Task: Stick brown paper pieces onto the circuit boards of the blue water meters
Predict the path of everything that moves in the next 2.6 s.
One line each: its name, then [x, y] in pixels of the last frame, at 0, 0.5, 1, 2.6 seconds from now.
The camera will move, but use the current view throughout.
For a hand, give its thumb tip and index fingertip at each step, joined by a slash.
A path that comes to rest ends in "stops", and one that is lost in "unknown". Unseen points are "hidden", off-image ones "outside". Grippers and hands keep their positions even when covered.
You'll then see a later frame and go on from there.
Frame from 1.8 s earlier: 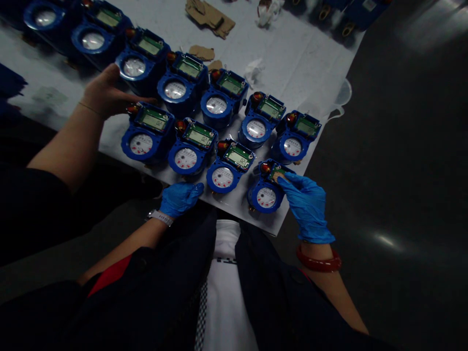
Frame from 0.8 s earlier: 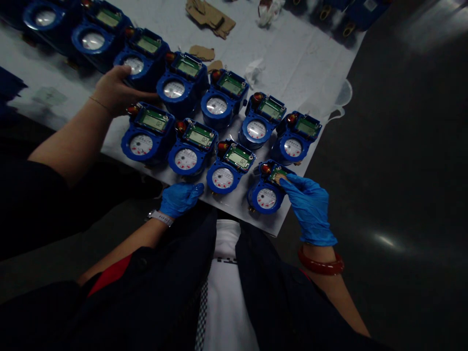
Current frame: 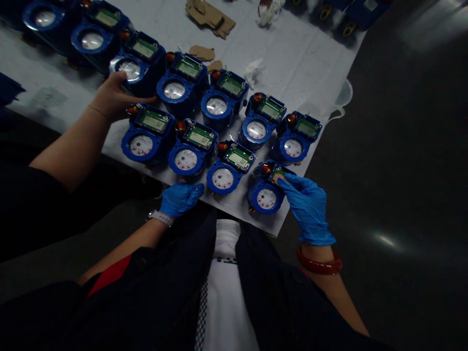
small brown paper piece: [277, 177] [280, 178] [278, 178] [301, 175]
right hand: [278, 179]/[283, 176] [279, 179]/[285, 175] [278, 180]/[284, 176] [307, 180]/[300, 178]

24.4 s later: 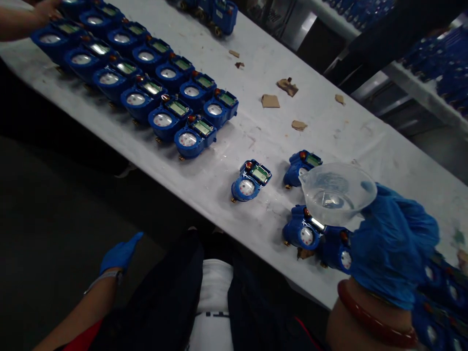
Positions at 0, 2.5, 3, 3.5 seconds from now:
clear plastic measuring cup: [336, 193] [291, 166] stops
left hand: [137, 240]/[138, 233] [133, 218]/[136, 209] stops
right hand: [367, 193]/[354, 187] [308, 162]/[311, 155] stops

